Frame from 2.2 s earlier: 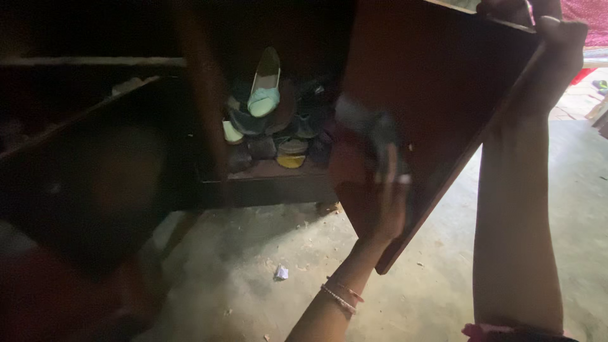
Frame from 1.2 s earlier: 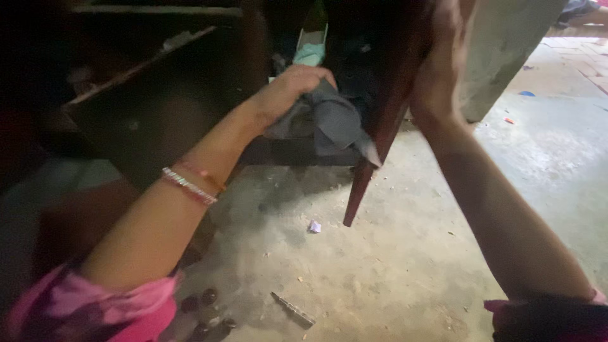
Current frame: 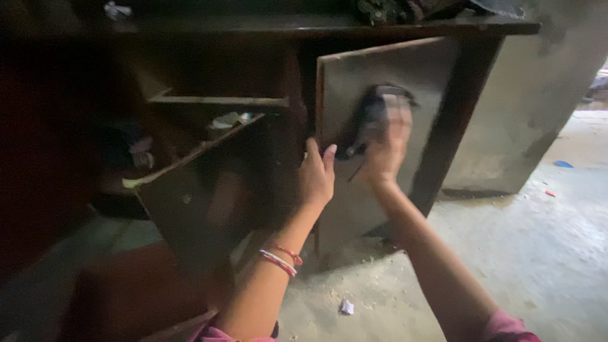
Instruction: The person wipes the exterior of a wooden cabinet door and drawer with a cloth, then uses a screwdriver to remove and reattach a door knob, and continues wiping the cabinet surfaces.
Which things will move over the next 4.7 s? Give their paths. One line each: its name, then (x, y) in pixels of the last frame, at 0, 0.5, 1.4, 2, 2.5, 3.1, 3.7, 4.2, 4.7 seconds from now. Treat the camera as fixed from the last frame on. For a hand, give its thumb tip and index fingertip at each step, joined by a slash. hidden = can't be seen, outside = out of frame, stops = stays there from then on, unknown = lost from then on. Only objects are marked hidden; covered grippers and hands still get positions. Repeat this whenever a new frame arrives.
grey cloth: (378, 112) (381, 87) (341, 56) (377, 47) (395, 84) (371, 98) (330, 147) (367, 109) (339, 137)
tall dark wooden cabinet door with diamond inlay: (378, 152) (374, 152) (375, 150) (369, 150) (364, 146) (359, 142) stops
left hand: (332, 148)/(311, 139) (332, 147)/(314, 138) (329, 145)/(311, 136) (327, 146)/(314, 139) (316, 158)/(291, 131) (294, 218)/(296, 192) (300, 233)/(303, 226) (283, 222)/(286, 217) (304, 208)/(304, 203)
right hand: (380, 126)/(388, 99) (361, 103)/(390, 71) (330, 89)/(332, 47) (366, 54)/(381, 27) (397, 106)/(397, 76) (371, 119)/(357, 95) (339, 172)/(333, 153) (353, 133)/(360, 108) (336, 160)/(328, 138)

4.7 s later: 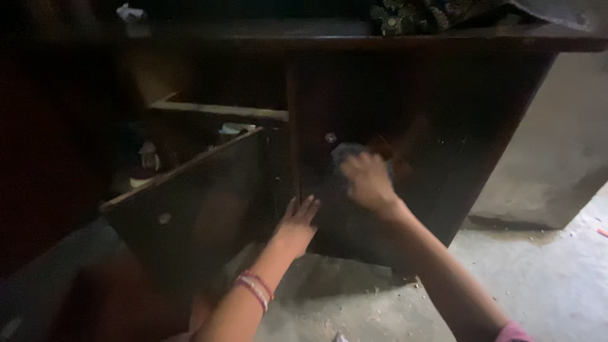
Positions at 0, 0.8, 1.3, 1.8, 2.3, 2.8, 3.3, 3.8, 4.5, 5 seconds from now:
grey cloth: (355, 160) (406, 96) (357, 163) (404, 91) (347, 176) (345, 115) (339, 167) (435, 136) (365, 160) (385, 216)
left hand: (309, 236)/(310, 229) (315, 207)/(324, 175) (315, 207)/(326, 178) (313, 212)/(319, 199) (311, 215)/(313, 208) (319, 197)/(303, 168) (314, 199)/(306, 171) (334, 188)/(303, 162) (337, 212)/(315, 163) (322, 224)/(332, 171)
right hand: (350, 186)/(342, 160) (405, 124)/(398, 96) (351, 183)/(347, 167) (403, 111)/(397, 86) (347, 193)/(345, 183) (346, 135)/(329, 117) (352, 186)/(341, 171) (428, 157)/(421, 127) (380, 180)/(367, 162) (393, 228)/(380, 215)

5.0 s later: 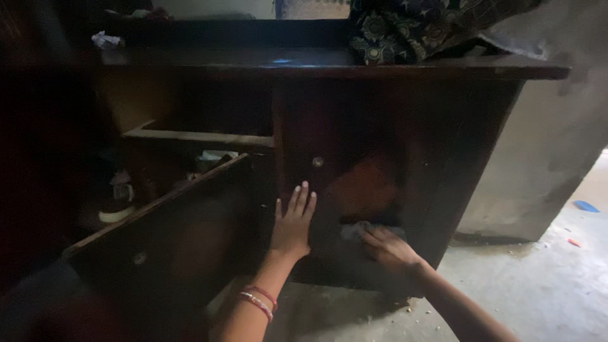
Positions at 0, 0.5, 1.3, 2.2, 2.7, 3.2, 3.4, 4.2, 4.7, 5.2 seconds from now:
grey cloth: (369, 234) (425, 179) (436, 200) (424, 212) (425, 241) (341, 267) (318, 274) (404, 272) (353, 221) (424, 210)
left hand: (305, 247)/(314, 190) (304, 230)/(309, 191) (304, 243)/(311, 198) (305, 247)/(313, 202) (308, 253)/(313, 204) (308, 243)/(317, 202) (306, 242)/(316, 204) (310, 246)/(319, 203) (296, 246)/(312, 217) (325, 242)/(345, 211)
right hand: (377, 245)/(364, 233) (421, 196)/(419, 188) (441, 214)/(435, 203) (426, 222)/(422, 207) (421, 267)/(420, 253) (344, 293)/(329, 270) (309, 277)/(300, 268) (406, 286)/(382, 275) (364, 242)/(349, 224) (413, 232)/(408, 218)

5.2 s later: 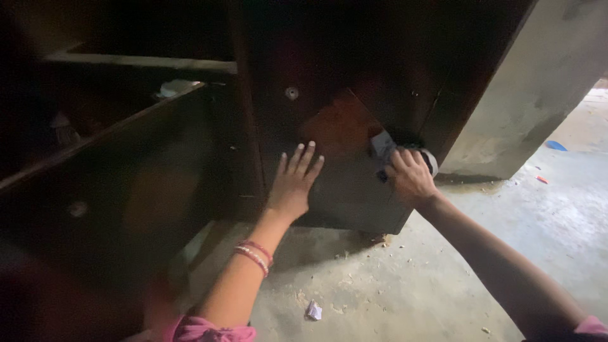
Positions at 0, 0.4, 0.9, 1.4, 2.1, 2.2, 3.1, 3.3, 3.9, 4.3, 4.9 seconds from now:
grey cloth: (401, 156) (370, 164) (437, 116) (366, 180) (382, 164) (377, 181) (395, 99) (383, 112) (399, 89) (398, 100) (293, 88)
left hand: (297, 190)/(318, 157) (299, 202)/(316, 166) (292, 186)/(298, 144) (290, 192)/(301, 149) (291, 193)/(303, 161) (291, 192)/(303, 161) (292, 198)/(299, 176) (290, 198)/(297, 179) (289, 196)/(296, 180) (289, 199)/(296, 182) (292, 200)/(297, 184)
right hand: (388, 179)/(384, 165) (367, 187)/(363, 178) (408, 126)/(428, 111) (360, 182)/(361, 165) (363, 167)/(371, 157) (362, 184)/(362, 165) (386, 114)/(380, 103) (378, 124)/(366, 107) (383, 112)/(372, 89) (407, 116)/(395, 92) (292, 115)/(281, 88)

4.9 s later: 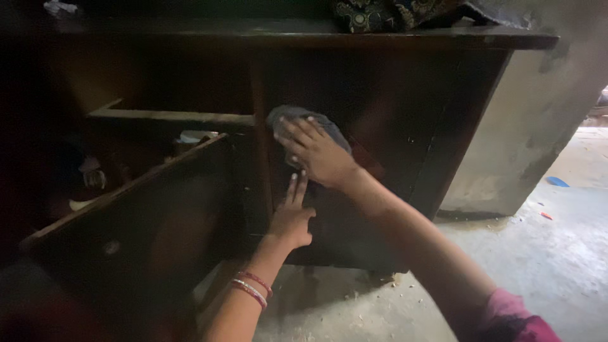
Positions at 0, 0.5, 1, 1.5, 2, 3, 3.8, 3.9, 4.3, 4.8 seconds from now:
grey cloth: (306, 131) (427, 94) (317, 200) (344, 170) (293, 227) (323, 273) (332, 336) (342, 338) outside outside
left hand: (306, 235)/(310, 219) (303, 240)/(311, 225) (277, 257)/(288, 245) (272, 266)/(266, 244) (272, 298)/(273, 279) outside outside outside outside outside
right hand: (305, 156)/(295, 132) (395, 101)/(421, 73) (314, 219)/(304, 204) (336, 190)/(332, 174) (296, 243)/(284, 232) (329, 299)/(310, 292) outside outside outside outside

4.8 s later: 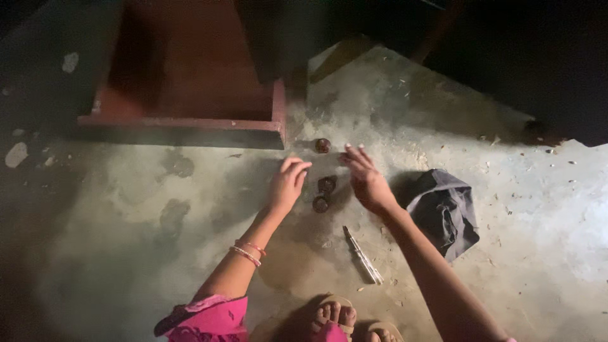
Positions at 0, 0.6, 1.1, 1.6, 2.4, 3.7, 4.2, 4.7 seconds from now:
tall dark wooden cabinet door with diamond inlay: (541, 43) (541, 43) (541, 43) (541, 43) outside outside outside outside
thin clear-handled screwdriver: (363, 255) (361, 258) (443, 173) outside hidden hidden hidden hidden
round brown knob: (346, 159) (369, 197) hidden hidden hidden hidden hidden hidden
small metal screw: (310, 163) (311, 159) (387, 142) outside hidden hidden hidden hidden
left hand: (306, 173)/(308, 165) (313, 163)/(305, 163) (381, 144)/(380, 132) outside outside outside unknown
right hand: (356, 176)/(342, 158) (353, 258)/(362, 249) (404, 176)/(401, 165) outside outside outside unknown

